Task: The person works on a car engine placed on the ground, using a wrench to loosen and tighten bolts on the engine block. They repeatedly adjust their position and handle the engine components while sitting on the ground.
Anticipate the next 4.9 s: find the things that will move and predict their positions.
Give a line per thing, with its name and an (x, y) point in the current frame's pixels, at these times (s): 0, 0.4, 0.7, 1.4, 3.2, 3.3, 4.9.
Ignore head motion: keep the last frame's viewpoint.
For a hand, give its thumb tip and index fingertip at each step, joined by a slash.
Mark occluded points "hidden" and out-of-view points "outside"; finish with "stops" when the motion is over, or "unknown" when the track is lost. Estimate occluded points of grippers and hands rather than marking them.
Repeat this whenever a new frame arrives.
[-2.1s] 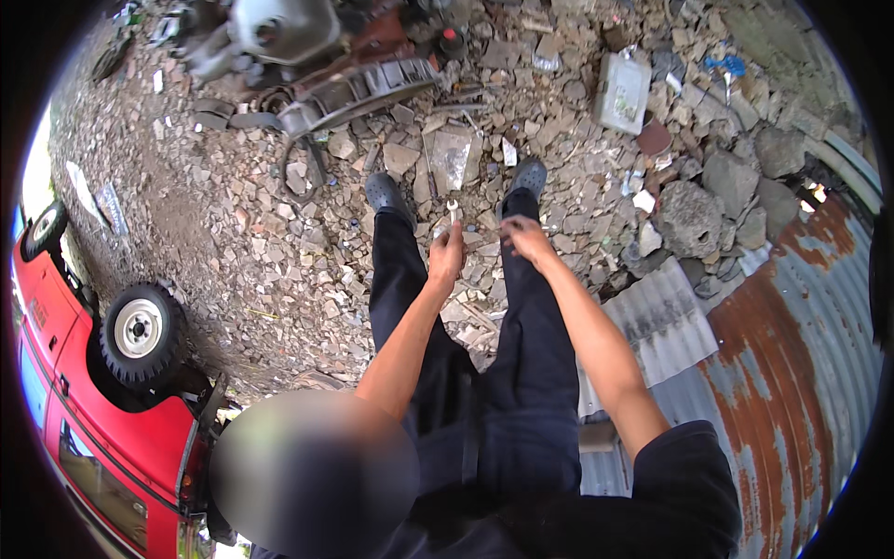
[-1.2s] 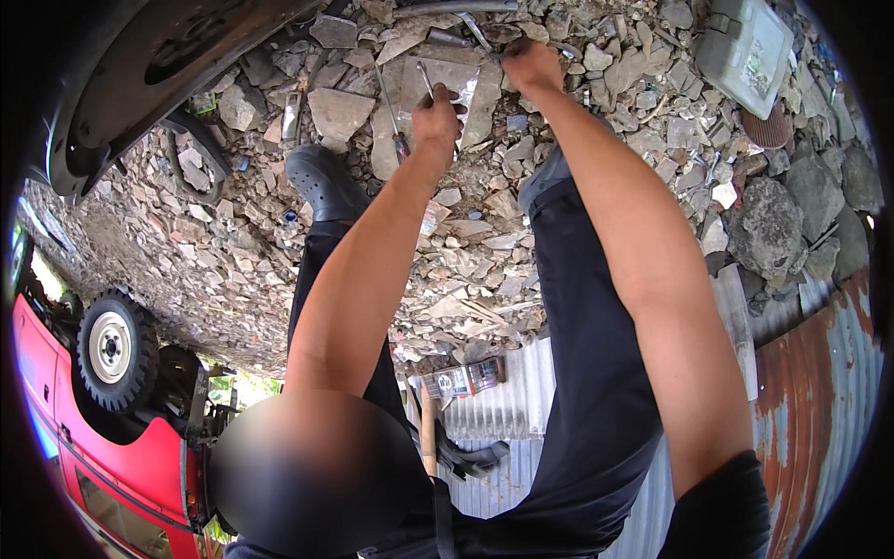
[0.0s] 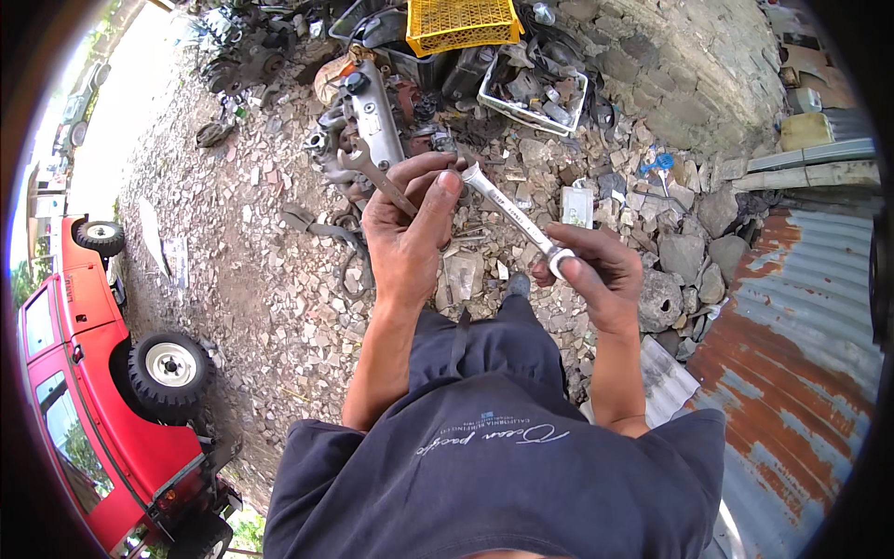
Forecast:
dull steel combination wrench: (384, 184) (294, 260) (287, 275) (329, 289) (189, 85) (203, 60) (278, 28)
shiny silver combination wrench: (514, 214) (504, 252) (493, 256) (410, 242) (221, 73) (229, 64) (265, 72)
left hand: (444, 176)/(449, 162) (375, 239)/(382, 249) (361, 245)/(370, 263) (361, 276)/(368, 279) (189, 77)/(198, 82) (200, 59)/(207, 67) (277, 28)/(267, 40)
right hand: (569, 262)/(551, 230) (617, 286)/(572, 275) (618, 302)/(561, 282) (410, 228)/(394, 240) (212, 73)/(215, 72) (221, 64)/(224, 64) (263, 67)/(268, 69)

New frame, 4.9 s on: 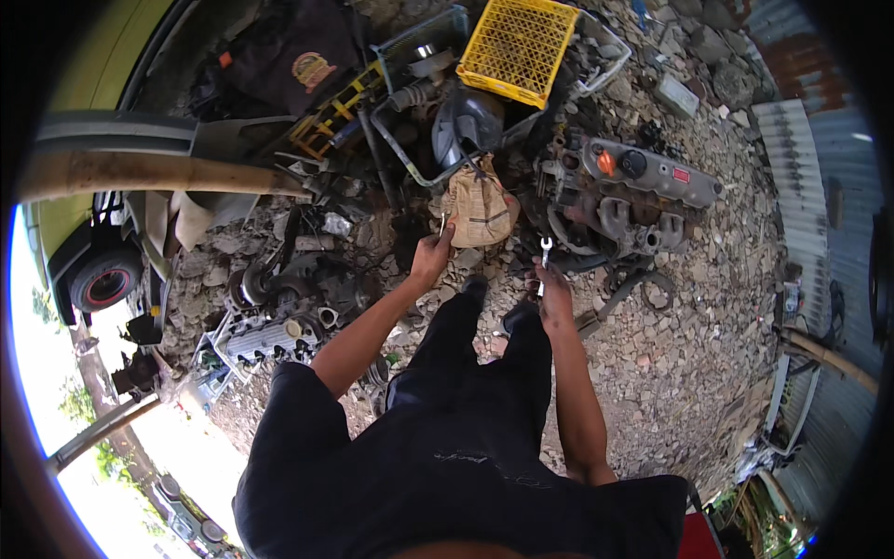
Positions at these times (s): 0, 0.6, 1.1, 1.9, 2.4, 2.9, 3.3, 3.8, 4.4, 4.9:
dull steel combination wrench: (443, 226) (509, 217) (525, 195) (521, 187) (527, 190) (527, 187) (527, 186) (514, 185) (507, 184) (518, 183)
shiny silver combination wrench: (543, 266) (562, 207) (561, 200) (564, 195) (565, 194) (566, 174) (543, 132) (551, 183) (564, 195) (565, 188)
left hand: (450, 226)/(448, 252) (514, 216)/(516, 233) (526, 198)/(530, 214) (522, 188)/(525, 206) (528, 191)/(531, 207) (529, 187)/(530, 203) (530, 187)/(530, 201) (521, 185)/(523, 195) (514, 186)/(518, 195) (525, 186)/(527, 194)
right hand: (539, 264)/(534, 262) (559, 212)/(564, 207) (560, 197)/(566, 191) (563, 196)/(565, 189) (563, 196)/(566, 190) (564, 175)/(573, 172) (548, 150)/(555, 148) (546, 180)/(567, 190) (560, 204)/(566, 203) (557, 197)/(563, 197)

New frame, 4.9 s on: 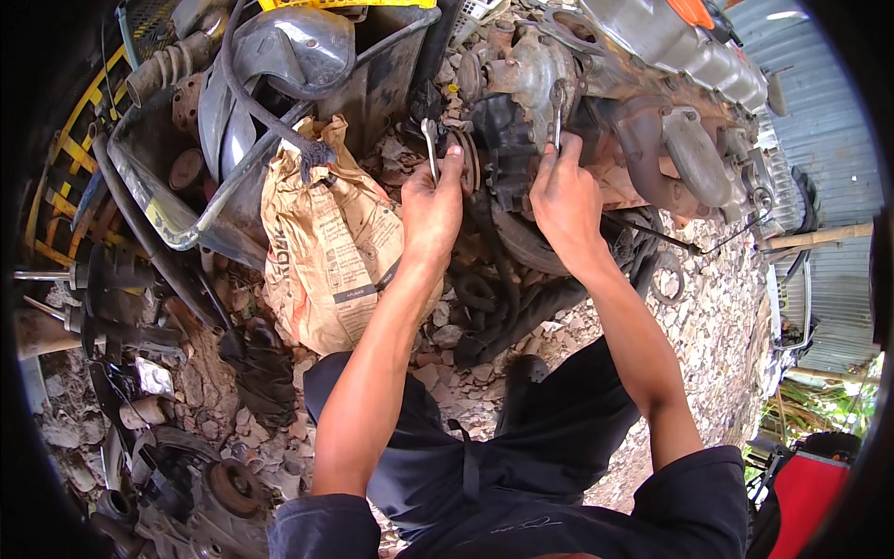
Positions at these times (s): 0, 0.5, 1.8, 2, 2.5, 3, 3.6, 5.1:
dull steel combination wrench: (433, 154) (456, 155) (494, 187) (458, 168) (532, 56) (733, 102) (706, 84) (706, 84)
shiny silver combination wrench: (557, 123) (573, 107) hidden hidden (652, 55) (578, 289) (585, 266) (654, 260)
left hand: (456, 148)/(464, 174) (484, 153)/(488, 183) (494, 176)/(510, 183) (456, 176)/(471, 174) (531, 65)/(535, 56) (717, 91)/(717, 89) (697, 66)/(699, 61) (497, 45)/(485, 41)
right hand: (546, 151)/(559, 148) (577, 123)/(594, 134) (450, 18)/(440, 16) (437, 18)/(425, 9) (691, 64)/(645, 124) (596, 275)/(589, 298) (585, 270)/(573, 291) (649, 287)/(611, 306)

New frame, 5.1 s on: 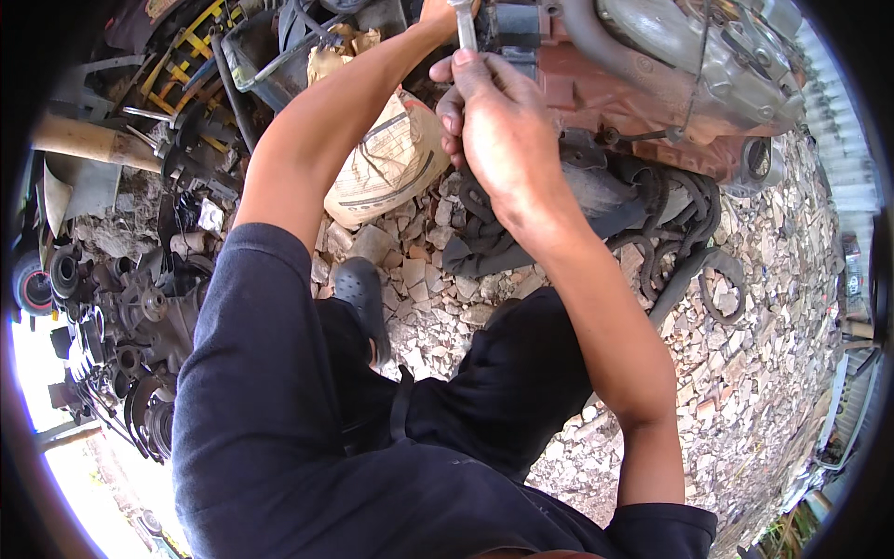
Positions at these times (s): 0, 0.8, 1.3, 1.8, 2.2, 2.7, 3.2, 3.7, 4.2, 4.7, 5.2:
shiny silver combination wrench: (465, 31) (566, 58) (569, 75) (559, 4) (549, 22) (558, 36) (544, 32) (526, 28) (533, 33) (523, 28) (523, 27)
right hand: (464, 56)/(436, 85) (567, 75)/(542, 100) (568, 90)/(553, 116) (555, 19)/(555, 44) (540, 41)/(544, 52) (552, 58)/(556, 68) (543, 61)/(550, 72) (527, 57)/(536, 67) (533, 60)/(542, 74) (524, 53)/(534, 69) (523, 55)/(532, 65)

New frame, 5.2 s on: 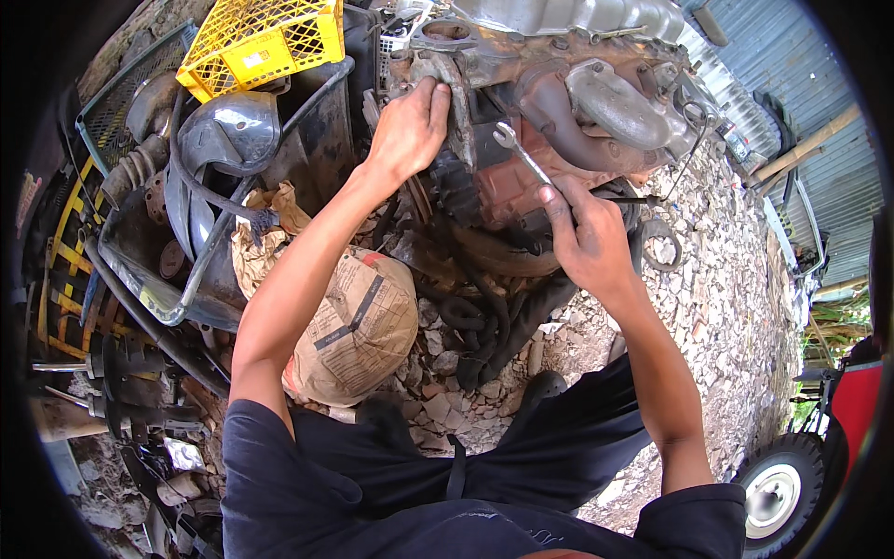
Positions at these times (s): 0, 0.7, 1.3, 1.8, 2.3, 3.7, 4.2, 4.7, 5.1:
left hand: (446, 86)/(432, 103) (447, 80)/(451, 109) (448, 79)/(447, 114) (441, 90)/(429, 91) (443, 80)/(447, 108) (438, 81)/(445, 112) (438, 79)/(446, 110) (437, 71)/(444, 99) (429, 84)/(429, 114)

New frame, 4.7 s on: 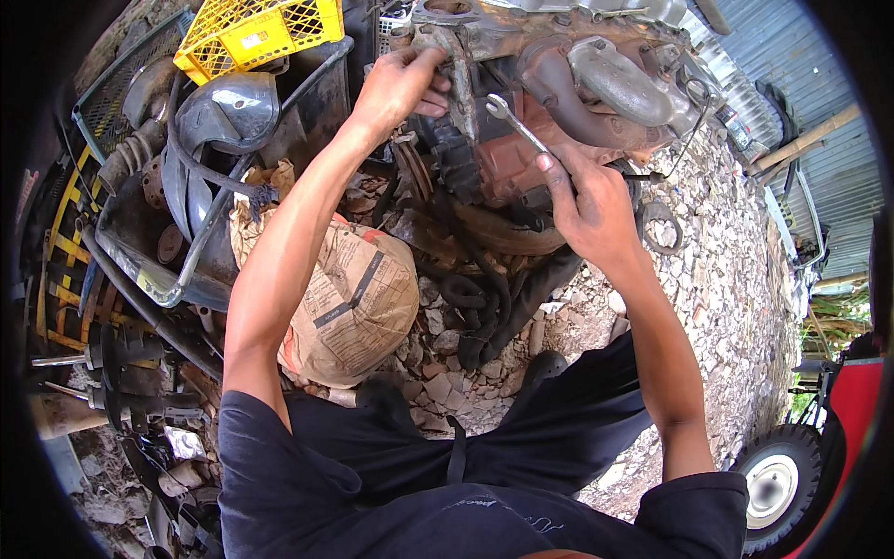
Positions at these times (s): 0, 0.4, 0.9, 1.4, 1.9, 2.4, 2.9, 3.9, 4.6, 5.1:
shiny silver combination wrench: (522, 129) (521, 129) (581, 143) (601, 165) (569, 180) (510, 179) (493, 170) (491, 157) (461, 132) (463, 134)
small rusty bolt: hidden (435, 67) (523, 9) (534, 22) hidden hidden hidden hidden hidden hidden
left hand: (436, 45)/(443, 73) (427, 58)/(427, 88) (519, 7)/outside (526, 24)/(523, 8) outside (400, 61)/(398, 55) (394, 57)/(387, 56) (387, 50)/(390, 53) (427, 124)/(430, 119) (450, 122)/(447, 115)
right hand: (546, 162)/(550, 163) (545, 161)/(551, 166) (600, 176)/(607, 184) (620, 196)/(627, 201) (584, 210)/(586, 205) (513, 205)/(519, 201) (492, 194)/(498, 188) (507, 170)/(517, 171) (456, 147)/(462, 143) (454, 143)/(462, 139)

